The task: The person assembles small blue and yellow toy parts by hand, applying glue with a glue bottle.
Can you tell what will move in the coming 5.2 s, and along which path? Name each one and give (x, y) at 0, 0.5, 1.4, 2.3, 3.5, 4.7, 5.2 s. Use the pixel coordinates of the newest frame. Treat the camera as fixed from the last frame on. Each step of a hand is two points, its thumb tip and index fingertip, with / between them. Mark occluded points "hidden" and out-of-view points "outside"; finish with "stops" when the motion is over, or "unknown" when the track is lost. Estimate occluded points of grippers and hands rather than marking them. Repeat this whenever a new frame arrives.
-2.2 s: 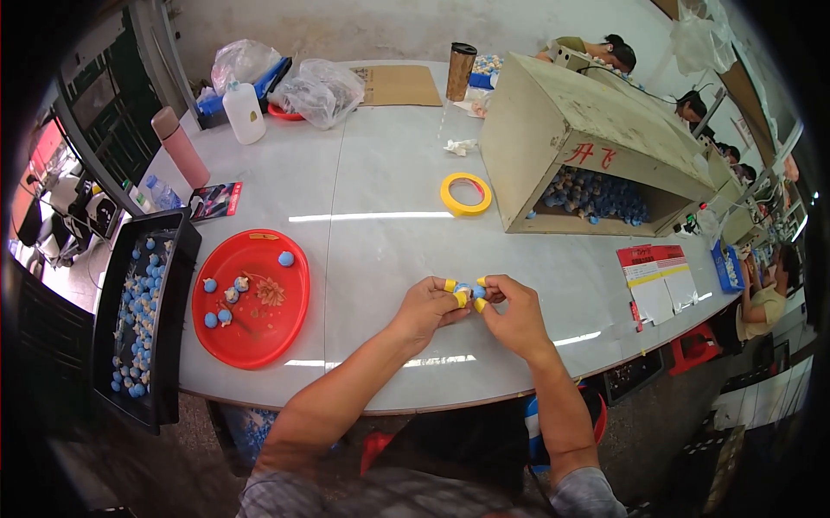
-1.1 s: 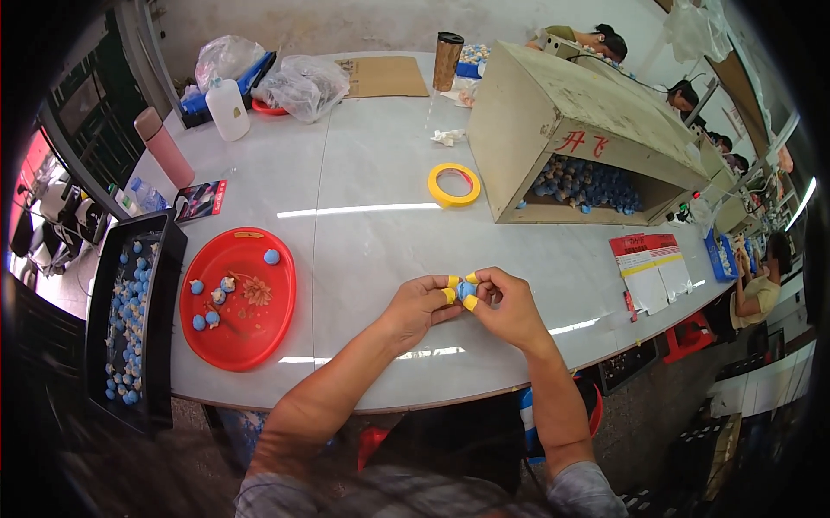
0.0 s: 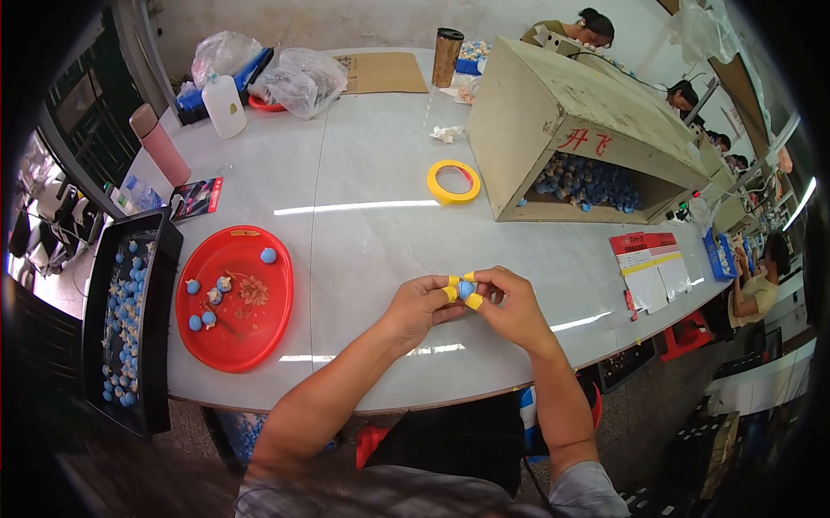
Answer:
small blue and white toy figure: (466, 289) hidden hidden (447, 279) (453, 287) (462, 303) (460, 305)
left hand: (456, 287)/(463, 285) (450, 279)/(458, 288) (445, 280)/(447, 289) (446, 279)/(446, 274) (454, 291)/(451, 282) (456, 305)/(457, 300) (457, 310)/(457, 304)
right hand: (475, 296)/(475, 277) (456, 289)/(463, 293) (458, 281)/(459, 295) (460, 275)/(456, 284) (465, 281)/(460, 287) (472, 305)/(466, 300) (471, 310)/(466, 304)

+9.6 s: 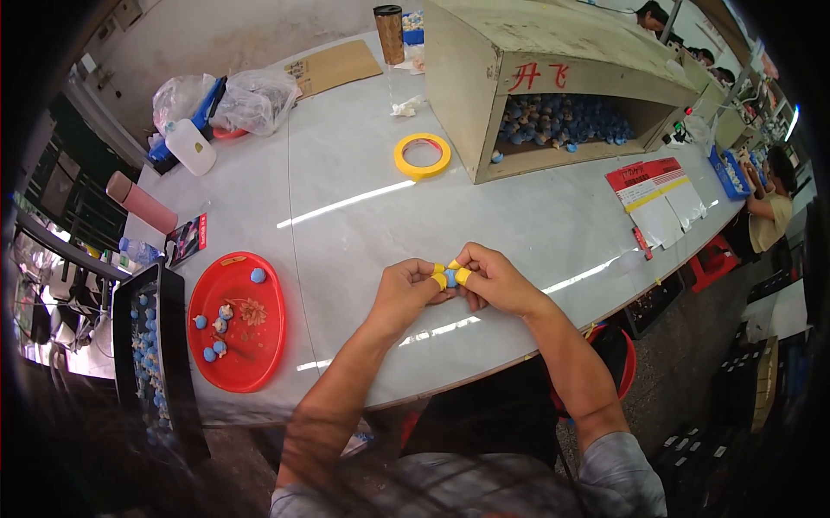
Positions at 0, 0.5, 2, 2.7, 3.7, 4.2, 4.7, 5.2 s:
small blue and white toy figure: (450, 277) (451, 275) (449, 278) (450, 277) (445, 275) (446, 269) (431, 277) (327, 299)
left hand: (444, 276)/(445, 272) (443, 276)/(446, 269) (449, 281)/(447, 275) (448, 278)/(447, 273) (442, 265)/(454, 271) (448, 267)/(451, 262) (455, 259)/(452, 260) (285, 267)/(286, 270)
right hand: (462, 277)/(458, 273) (464, 275)/(455, 269) (466, 282)/(459, 275) (465, 280)/(458, 274) (460, 276)/(452, 260) (462, 273)/(455, 253) (459, 275)/(457, 255) (463, 249)/(457, 236)

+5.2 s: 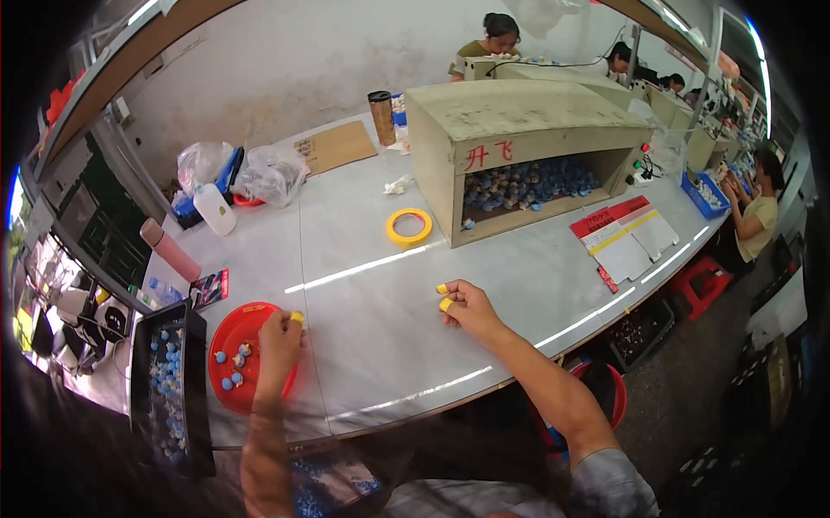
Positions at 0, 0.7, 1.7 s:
small blue and white toy figure: (333, 336) (251, 351) (251, 351)
small blue and white toy figure: (468, 223) (477, 236) (425, 336)
left hand: (300, 315)/(300, 319) (376, 325)/(371, 315) (422, 339)/(427, 330)
right hand: (446, 302)/(442, 292) (478, 247)/(477, 227) (591, 298)/(612, 287)

